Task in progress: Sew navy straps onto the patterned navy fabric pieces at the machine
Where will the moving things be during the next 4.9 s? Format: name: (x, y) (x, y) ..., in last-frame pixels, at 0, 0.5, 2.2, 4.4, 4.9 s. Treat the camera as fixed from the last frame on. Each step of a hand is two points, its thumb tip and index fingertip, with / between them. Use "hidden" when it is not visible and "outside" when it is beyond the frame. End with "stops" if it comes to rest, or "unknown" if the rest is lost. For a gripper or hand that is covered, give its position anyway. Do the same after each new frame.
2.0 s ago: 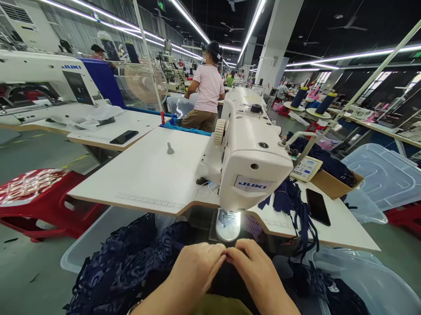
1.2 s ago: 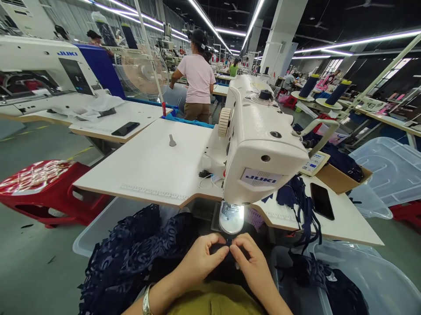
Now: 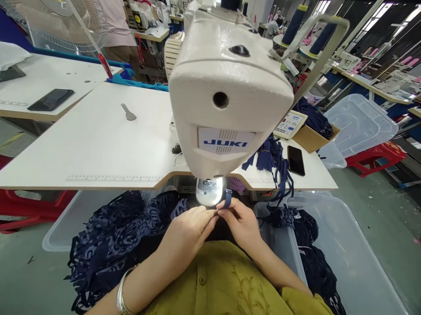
patterned navy fabric piece: (176, 210) (180, 210) (193, 196) (215, 225) (185, 219)
navy strap with slider: (228, 199) (235, 209) (217, 187) hidden hidden
left hand: (214, 220)/(216, 221) (215, 224)/(212, 227) (214, 203)/(217, 189) (186, 206)/(184, 199) unknown
right hand: (220, 210)/(216, 210) (220, 219)/(220, 218) (219, 173)/(215, 176) unknown

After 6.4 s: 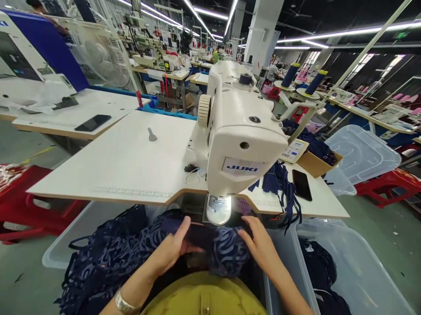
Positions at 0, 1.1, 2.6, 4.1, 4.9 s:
patterned navy fabric piece: (222, 247) (229, 233) (227, 230) (228, 240) (228, 233)
left hand: (191, 220)/(203, 229) (215, 224)/(226, 209) (218, 223)/(220, 207) (205, 227)/(222, 215) (207, 223)/(222, 210)
right hand: (240, 235)/(239, 223) (232, 211)/(234, 210) (229, 198)/(230, 208) (225, 206)/(226, 216) (232, 197)/(231, 196)

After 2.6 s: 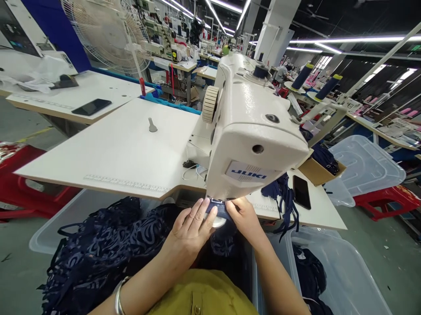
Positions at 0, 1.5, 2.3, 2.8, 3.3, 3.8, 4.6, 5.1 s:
patterned navy fabric piece: (222, 234) (222, 247) (223, 239) (219, 232) (226, 227) (220, 229) (215, 238) (216, 225)
navy strap with slider: hidden hidden hidden hidden (256, 181) (274, 186) (240, 198) (238, 200)
left hand: (213, 226)/(217, 209) (199, 230)/(219, 219) (202, 226)/(219, 214) (200, 225)/(217, 210) (202, 224)/(222, 210) (205, 229)/(216, 225) (206, 231)/(221, 222) (208, 235)/(225, 228)
right hand: (228, 201)/(228, 211) (223, 209)/(223, 220) (231, 200)/(230, 199) (228, 199)/(228, 200) (264, 176)/(261, 177) (290, 180)/(284, 186) (249, 186)/(240, 192) (226, 202)/(229, 199)

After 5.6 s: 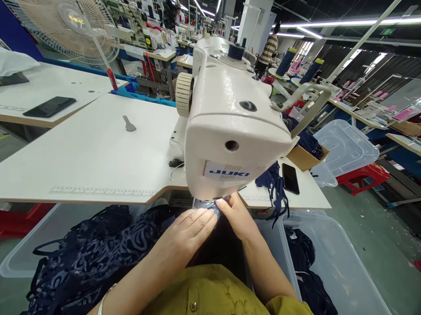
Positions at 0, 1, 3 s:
patterned navy fabric piece: (208, 219) (215, 219) (216, 223)
left hand: (203, 232)/(218, 220) (217, 226)/(217, 211) (217, 225)/(217, 209)

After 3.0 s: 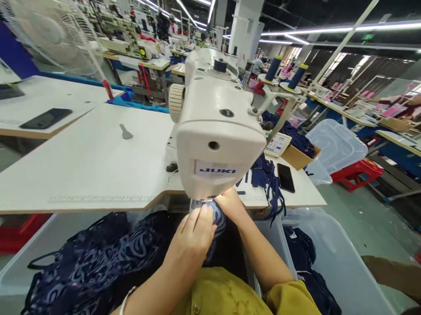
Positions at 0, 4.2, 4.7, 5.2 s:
patterned navy fabric piece: (213, 222) (190, 253) (199, 259) (193, 247)
navy strap with slider: hidden (203, 243) (216, 242) (219, 227)

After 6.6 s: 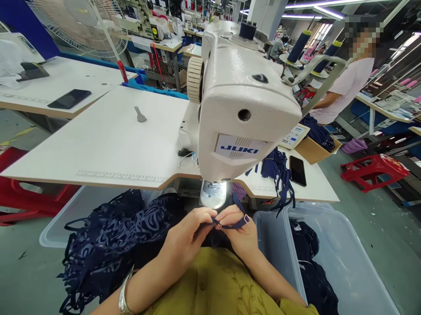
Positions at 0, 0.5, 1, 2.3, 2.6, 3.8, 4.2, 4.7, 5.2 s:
patterned navy fabric piece: (214, 236) (211, 230) (217, 215) (224, 210) (223, 211) (218, 229) (217, 217) (222, 207) (218, 203)
navy strap with slider: (238, 220) (225, 200) (225, 188) (226, 188) (226, 187) (237, 210) (226, 191) stops
left hand: (207, 225)/(213, 224) (213, 215)/(207, 217) (206, 220)/(220, 211) (205, 212)/(222, 204) (208, 214)/(223, 204) (215, 214)/(215, 216) (211, 221)/(221, 209) (213, 210)/(223, 197) (218, 206)/(222, 192)
right hand: (217, 225)/(221, 226) (218, 210)/(217, 210) (219, 196)/(222, 188) (224, 193)/(232, 200) (224, 192)/(231, 200) (221, 213)/(222, 213) (221, 199)/(221, 197) (226, 182)/(225, 185) (222, 177)/(218, 179)

